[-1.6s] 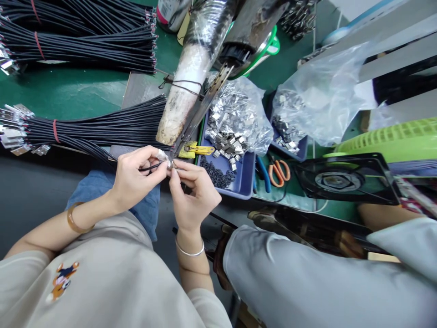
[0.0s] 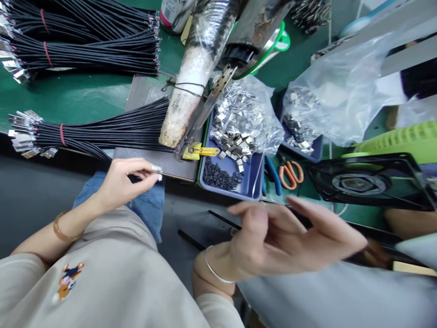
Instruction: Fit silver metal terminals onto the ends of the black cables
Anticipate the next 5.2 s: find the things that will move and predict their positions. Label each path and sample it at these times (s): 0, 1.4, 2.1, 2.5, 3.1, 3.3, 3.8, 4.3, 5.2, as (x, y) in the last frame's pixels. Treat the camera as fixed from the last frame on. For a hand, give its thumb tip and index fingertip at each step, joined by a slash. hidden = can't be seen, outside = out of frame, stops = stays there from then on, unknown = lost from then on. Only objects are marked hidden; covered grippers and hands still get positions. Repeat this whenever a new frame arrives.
black cable with silver end: (139, 174) (152, 168) (152, 169) (153, 166) (153, 164) (153, 162) stops
left hand: (156, 175)/(158, 177) (171, 171)/(171, 179) (171, 172)/(169, 175) (170, 173)/(169, 177) (171, 165)/(172, 171) (172, 162)/(171, 168) (172, 160)/(171, 167) (169, 167)/(170, 174) (171, 161)/(174, 167)
right hand: (251, 204)/(266, 195) (185, 177)/(183, 177) (182, 176)/(179, 173) (188, 176)/(187, 179) (179, 175)/(179, 181) (179, 173)/(177, 181) (178, 171)/(176, 179) (181, 169)/(183, 176) (182, 171)/(180, 179)

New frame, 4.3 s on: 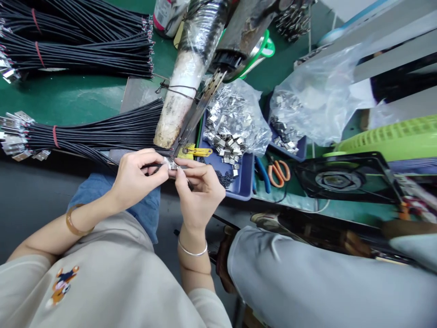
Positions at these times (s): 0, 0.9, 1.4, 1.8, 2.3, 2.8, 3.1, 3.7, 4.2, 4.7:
black cable with silver end: (150, 167) (150, 165) (149, 166) (151, 163) (152, 167) (141, 174) (146, 173) (143, 175) (144, 174) (148, 168)
left hand: (164, 168)/(165, 175) (166, 162)/(169, 168) (164, 166)/(169, 169) (166, 162)/(171, 163) (166, 169)/(168, 167) (161, 182)/(156, 194) (167, 181)/(162, 188) (161, 185)/(165, 189) (163, 185)/(159, 196) (164, 173)/(160, 175)
right hand: (176, 170)/(178, 177) (177, 172)/(175, 180) (175, 171)/(176, 178) (176, 166)/(175, 174) (178, 173)/(177, 179) (170, 176)/(175, 183) (200, 187)/(194, 184) (178, 185)/(177, 190) (206, 164)/(213, 169) (214, 171)/(216, 172)

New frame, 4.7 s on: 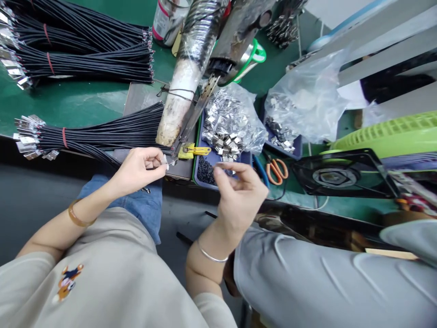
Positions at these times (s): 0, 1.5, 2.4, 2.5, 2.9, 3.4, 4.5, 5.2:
black cable with silver end: (151, 167) (145, 170) (152, 164) (151, 165) (153, 171) (151, 178) hidden hidden
black cable with silver end: hidden hidden hidden hidden hidden (157, 151) (136, 157) (146, 170)
small silver metal terminal: hidden hidden hidden hidden hidden hidden (222, 157) (169, 164)
left hand: (167, 170)/(163, 172) (166, 175)/(163, 179) (167, 162)/(167, 167) (167, 162)/(165, 168) (166, 170)/(166, 177) (151, 150)/(150, 156) (165, 172)/(153, 165) (167, 176)/(165, 180)
right hand: (214, 168)/(215, 169) (179, 174)/(184, 181) (180, 165)/(175, 171) (178, 167)/(175, 174) (186, 174)/(184, 178) (230, 162)/(235, 169) (219, 159)/(226, 166) (172, 171)/(169, 175)

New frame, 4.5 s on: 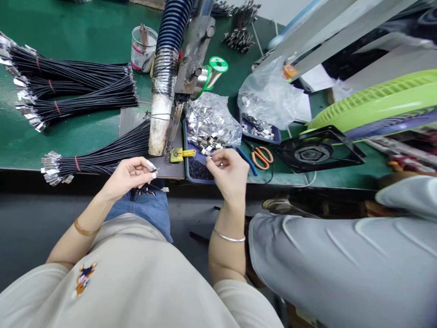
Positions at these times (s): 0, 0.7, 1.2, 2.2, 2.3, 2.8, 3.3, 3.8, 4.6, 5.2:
black cable with silver end: (139, 169) (148, 178) (146, 173) (149, 169) (149, 168) (151, 172) (151, 181) (131, 177) (148, 172) (150, 170)
small silver metal terminal: (210, 157) (166, 170) (178, 167) (168, 167) (168, 167) (169, 170) (169, 175) (165, 172) (178, 169) (168, 167)
left hand: (162, 177)/(153, 173) (165, 180)/(165, 183) (166, 177)/(164, 176) (168, 166)/(167, 169) (169, 166)/(167, 169) (166, 172)/(167, 176) (165, 180)/(167, 180) (149, 170)/(145, 173) (166, 174)/(165, 175) (165, 169)/(165, 175)
right hand: (207, 159)/(214, 164) (169, 176)/(167, 179) (183, 176)/(178, 173) (172, 173)/(168, 178) (172, 172)/(167, 178) (174, 173)/(171, 177) (176, 172)/(176, 179) (170, 172)/(170, 179) (180, 173)/(180, 178) (173, 175)/(173, 179)

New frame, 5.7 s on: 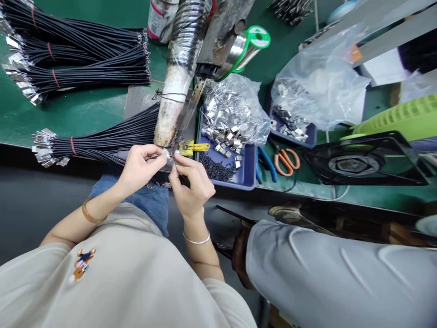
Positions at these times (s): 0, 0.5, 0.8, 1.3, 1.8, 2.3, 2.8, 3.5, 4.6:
left hand: (170, 157)/(170, 162) (169, 161)/(165, 168) (165, 165)/(165, 171) (166, 159)/(167, 166) (167, 158)/(169, 162) stops

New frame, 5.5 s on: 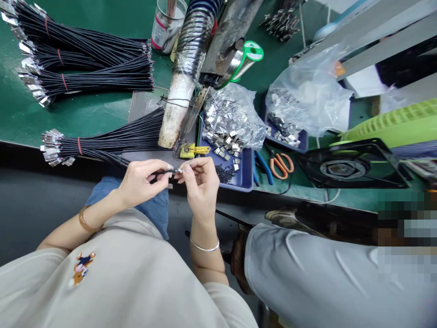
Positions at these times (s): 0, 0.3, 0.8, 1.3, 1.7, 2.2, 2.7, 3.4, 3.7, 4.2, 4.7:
black cable with silver end: (157, 173) (153, 174) (150, 174) (157, 175) (154, 175) (157, 180) (155, 168) (157, 171) (155, 167) (156, 162) (157, 160)
small silver metal terminal: (179, 170) (174, 173) (167, 172) (171, 176) (168, 176) (178, 184) (177, 164) (177, 163) (178, 165) (176, 163) (178, 160)
left hand: (166, 174)/(168, 176) (170, 173)/(167, 179) (165, 173)/(164, 182) (166, 175)/(166, 181) (163, 176)/(164, 181) (167, 181)/(169, 187) (169, 170)/(164, 173) (168, 171)/(163, 174) (172, 170)/(171, 172) (172, 162)/(169, 168) (174, 160)/(172, 165)
right hand: (183, 166)/(187, 170) (182, 171)/(180, 176) (170, 174)/(166, 174) (178, 174)/(176, 178) (171, 176)/(170, 179) (213, 155)/(214, 158) (220, 155)/(222, 162) (179, 165)/(175, 176) (185, 165)/(185, 172) (181, 167)/(180, 173) (182, 164)/(180, 170)

